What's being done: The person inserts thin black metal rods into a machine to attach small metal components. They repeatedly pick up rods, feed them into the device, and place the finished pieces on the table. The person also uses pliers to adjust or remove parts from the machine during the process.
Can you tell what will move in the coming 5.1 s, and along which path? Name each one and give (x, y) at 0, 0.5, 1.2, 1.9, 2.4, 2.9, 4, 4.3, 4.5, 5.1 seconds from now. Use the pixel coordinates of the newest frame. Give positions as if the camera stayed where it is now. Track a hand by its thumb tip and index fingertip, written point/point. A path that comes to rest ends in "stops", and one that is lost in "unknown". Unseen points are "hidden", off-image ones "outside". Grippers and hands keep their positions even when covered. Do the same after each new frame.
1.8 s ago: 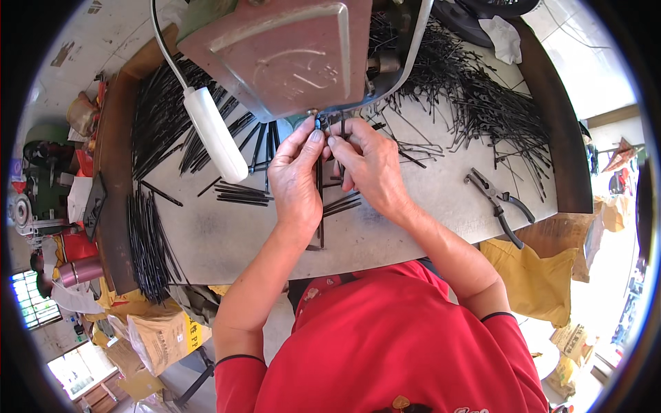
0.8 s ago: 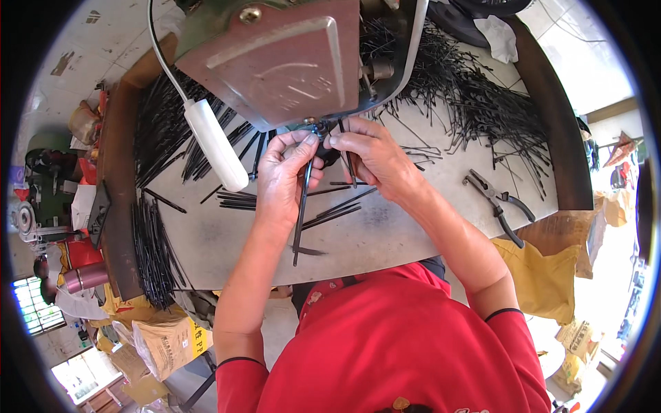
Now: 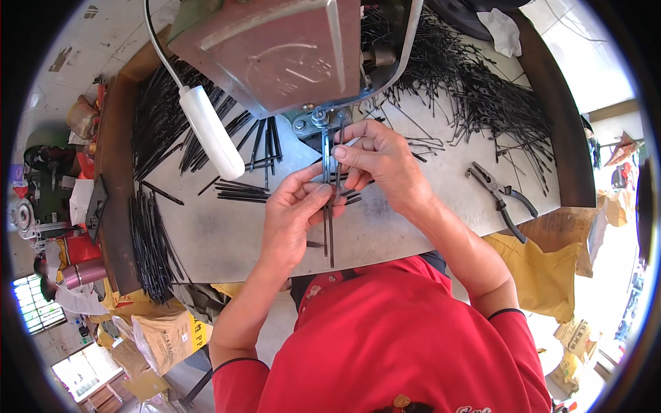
long black folding metal rib: (327, 198) (334, 160) (285, 129) (292, 127) (300, 125) (298, 117) (270, 202) (301, 200) (307, 189) (308, 189)
short black metal rod: (340, 170) (348, 142) (351, 110) (349, 113) (351, 111) (351, 105) hidden hidden hidden hidden
long thin black wire rod: hidden hidden hidden hidden hidden hidden (503, 142) (395, 118) (368, 198) (362, 190)
left hand: (326, 186)/(325, 169) (318, 183)/(315, 157) (281, 128)/(276, 129) (280, 133)/(272, 135) (287, 133)/(282, 135) (278, 130)/(272, 124) (248, 141)/(254, 134) (287, 138)/(290, 137) (304, 125)/(303, 123) (313, 128)/(312, 120)
right hand: (339, 150)/(341, 144) (355, 140)/(348, 139) (381, 109)/(368, 106) (380, 110)/(367, 109) (386, 109)/(372, 107) (379, 86)/(370, 87) (519, 151)/(516, 141) (417, 126)/(416, 114) (334, 137)/(336, 139) (333, 124)/(329, 129)

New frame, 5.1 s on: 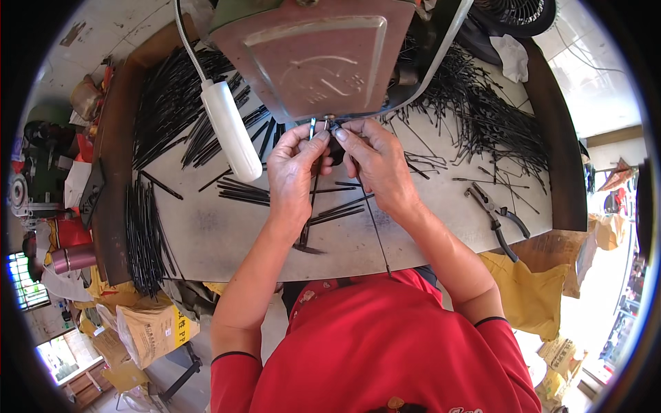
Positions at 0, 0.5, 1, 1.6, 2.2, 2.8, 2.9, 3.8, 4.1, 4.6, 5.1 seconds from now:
long black folding metal rib: (313, 196) (318, 197) (318, 199) (322, 198) (345, 209) (347, 202) stops
long thin black wire rod: (367, 201) (369, 202) (367, 202) (383, 193) (380, 208) (380, 201) stops
left hand: (324, 135)/(323, 128) (328, 137)/(325, 126) (326, 135)/(323, 127) (327, 137)/(322, 138) (339, 146)/(326, 152) (337, 137)/(322, 142) (335, 134)/(322, 139) (339, 144)/(327, 146) (335, 136)/(320, 141) stops
right hand: (344, 134)/(339, 139) (345, 134)/(339, 139) (340, 136)/(335, 139) (339, 131)/(338, 138) (355, 152)/(344, 157) (352, 140)/(340, 145) (350, 136)/(338, 142) (356, 143)/(345, 145) (350, 138)/(339, 141) stops

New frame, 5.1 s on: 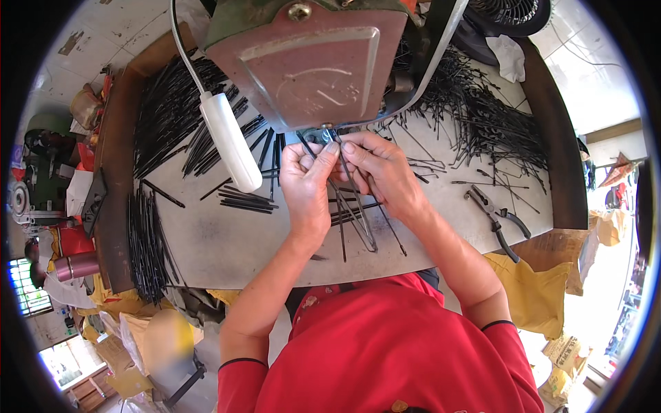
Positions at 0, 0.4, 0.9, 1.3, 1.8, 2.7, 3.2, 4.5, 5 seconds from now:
long black folding metal rib: (347, 203) (352, 203) (343, 206) (347, 212) (257, 251) (174, 249) stops
long thin black wire rod: (379, 204) (383, 204) (397, 204) (383, 211) hidden hidden hidden hidden hidden
short black metal rod: hidden hidden hidden hidden hidden (313, 191) (291, 164) (323, 139) (324, 141)
short thin hooked wire: hidden hidden hidden hidden hidden (404, 177) (387, 233) (343, 147) (342, 148)
left hand: (333, 145)/(320, 151) (339, 145)/(325, 149) (335, 142)/(319, 146) (331, 141)/(316, 144) (251, 193)/(241, 192) (307, 206)/(304, 203) (293, 170)/(295, 153) (323, 147)/(323, 134) (323, 147)/(325, 134)
right hand: (350, 146)/(338, 148) (355, 146)/(343, 148) (346, 143)/(338, 152) (347, 143)/(336, 153) (342, 186)/(335, 191) (432, 168)/(431, 162) (406, 223)/(407, 215) (353, 161)/(353, 147) (351, 160)/(351, 149)

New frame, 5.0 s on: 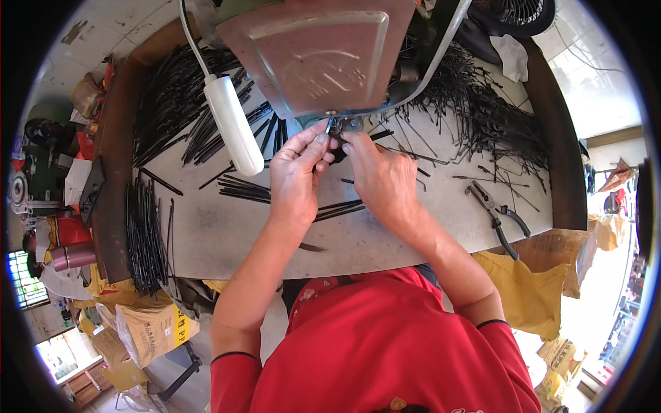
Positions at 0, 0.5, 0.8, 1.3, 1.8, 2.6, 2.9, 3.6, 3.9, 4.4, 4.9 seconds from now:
short black metal rod: (326, 131) (327, 130) (327, 126) (323, 130) (321, 125) (358, 232) stops
short black metal rod: hidden hidden hidden hidden hidden (327, 161) (312, 178) (315, 162) (316, 162) (320, 153) (344, 172)
short thin hooked wire: hidden hidden hidden hidden hidden (376, 148) (350, 149) (344, 136) (343, 137) (343, 139) hidden
left hand: (325, 137)/(327, 125) (324, 135)/(326, 123) (323, 133)/(325, 122) (322, 137)/(325, 126) (317, 136)/(322, 126) (312, 169)/(312, 165) (310, 146)/(310, 131) (322, 133)/(323, 122) (323, 132)/(323, 123) (326, 135)/(330, 127) (338, 142)/(339, 139)
right hand: (352, 151)/(353, 141) (348, 151)/(350, 139) (348, 151)/(349, 139) (350, 151)/(355, 145) (358, 150)/(362, 142) (386, 167)/(387, 161) (361, 156)/(364, 149) (355, 149)/(355, 134) (356, 150)/(356, 136) (360, 151)/(358, 142) (361, 153)/(358, 142)

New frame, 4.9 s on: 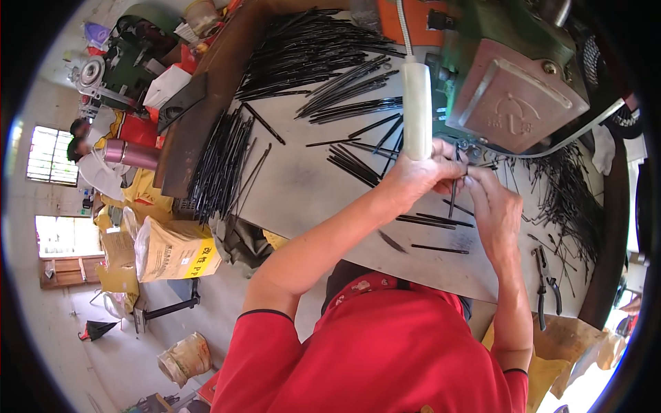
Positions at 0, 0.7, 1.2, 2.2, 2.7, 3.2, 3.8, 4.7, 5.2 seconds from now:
short black metal rod: (453, 191) (491, 254) (481, 208) (462, 182) (461, 180) (473, 183) (449, 192) (488, 173) (486, 156)
long black folding metal rib: (264, 124) (262, 120) (430, 140) (422, 192) (403, 196) (407, 198) (436, 218) (453, 178) (430, 136)
left hand: (462, 163)/(461, 160) (273, 143)/(280, 136) (425, 150)/(426, 133) (450, 153)/(449, 139) (448, 148)/(445, 139) (447, 156)/(441, 146) (446, 208)/(444, 186) (428, 184)/(426, 168) (428, 134)/(419, 130)
right hand: (472, 181)/(473, 171) (489, 251)/(492, 250) (487, 188)/(473, 188) (467, 160)/(461, 160) (462, 159)/(460, 164) (469, 156)/(464, 163) (452, 171)/(452, 167) (488, 175)/(482, 175) (503, 160)/(493, 153)

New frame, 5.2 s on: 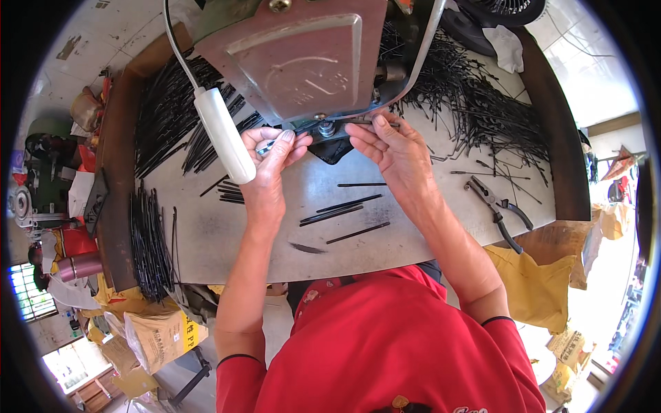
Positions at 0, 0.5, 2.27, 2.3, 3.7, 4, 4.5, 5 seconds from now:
long black folding metal rib: (294, 133) (300, 129) (316, 196) (316, 196) (340, 207) (346, 205) (348, 193) (341, 193)
long thin black wire rod: hidden hidden (366, 201) (366, 201) (381, 204) (387, 202) (380, 195) (369, 200)
left hand: (288, 134)/(279, 134) (287, 131)/(280, 129) (322, 130)/(318, 127) (322, 130)/(318, 127) (334, 146)/(322, 151) (336, 142)/(324, 147) (330, 135)/(319, 139) (328, 134)/(318, 139)
right hand: (381, 116)/(370, 115) (378, 104)/(363, 109) (339, 131)/(335, 139) (339, 132)/(335, 139) (350, 148)/(340, 150) (352, 150)/(342, 154) (346, 138)/(334, 142) (345, 141)/(335, 148)

